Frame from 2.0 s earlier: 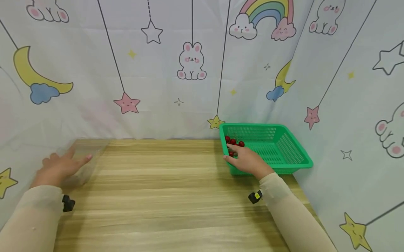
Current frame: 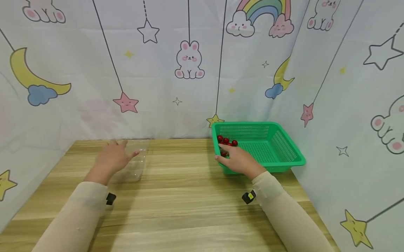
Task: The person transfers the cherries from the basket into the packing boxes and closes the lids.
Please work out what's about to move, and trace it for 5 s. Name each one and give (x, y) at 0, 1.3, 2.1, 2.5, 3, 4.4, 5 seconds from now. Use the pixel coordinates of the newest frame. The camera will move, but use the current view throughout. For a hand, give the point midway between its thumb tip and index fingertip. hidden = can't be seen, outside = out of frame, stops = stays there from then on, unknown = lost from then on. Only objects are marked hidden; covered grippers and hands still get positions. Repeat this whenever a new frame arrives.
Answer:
clear plastic packing box: (129, 161) (160, 161) (172, 160) stops
red cherry: (234, 143) (234, 143) (234, 143) (234, 143) (233, 142) (230, 130) (204, 126)
left hand: (132, 146) (154, 162) (166, 161) stops
right hand: (213, 150) (214, 149) (227, 132) (229, 135) (228, 143) (225, 135) (199, 132)

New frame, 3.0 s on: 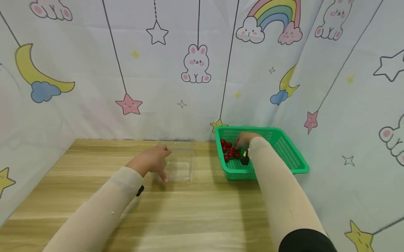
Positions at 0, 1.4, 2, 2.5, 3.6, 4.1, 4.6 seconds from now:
red cherry: (237, 147) (236, 135) (211, 130) (186, 153) (177, 170) stops
right hand: (230, 147) (229, 139) (203, 135) (182, 157) (174, 170) (180, 156) (204, 137)

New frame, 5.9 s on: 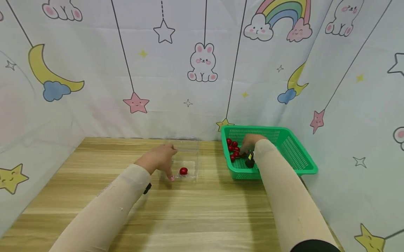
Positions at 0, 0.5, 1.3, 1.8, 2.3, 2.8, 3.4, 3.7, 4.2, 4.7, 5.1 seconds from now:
red cherry: (243, 153) (246, 150) (224, 135) (198, 151) (187, 166) (181, 171) stops
right hand: (238, 154) (241, 150) (218, 134) (193, 154) (184, 168) (179, 171) (187, 157) (204, 142) (226, 135) (232, 142) (231, 148)

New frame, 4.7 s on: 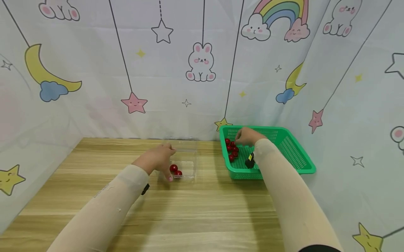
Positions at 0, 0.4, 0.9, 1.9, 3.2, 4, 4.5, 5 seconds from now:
red cherry: (236, 150) (236, 148) (237, 148) (238, 136) (183, 166) (176, 172) stops
right hand: (231, 143) (229, 148) (231, 150) (232, 135) (179, 167) (179, 159) (208, 139) (230, 135)

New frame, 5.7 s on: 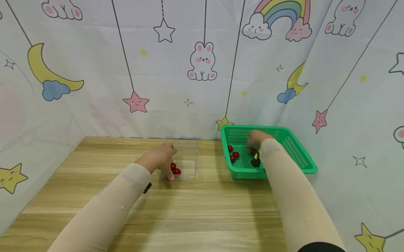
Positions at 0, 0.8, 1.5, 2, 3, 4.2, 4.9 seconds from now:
red cherry: (253, 150) (249, 151) (238, 139) (211, 137) (180, 165) (188, 159) (188, 159)
right hand: (242, 147) (246, 152) (234, 140) (206, 138) (178, 165) (226, 133) (241, 142)

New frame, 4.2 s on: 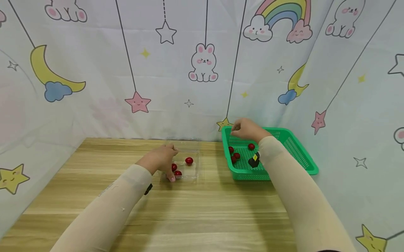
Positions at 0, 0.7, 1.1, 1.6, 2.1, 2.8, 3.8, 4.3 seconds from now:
red cherry: (251, 146) (251, 146) (251, 146) (250, 145) (247, 140) (218, 132) (185, 167) (192, 174)
right hand: (227, 134) (242, 143) (244, 147) (243, 147) (241, 144) (212, 135) (178, 170) (191, 155)

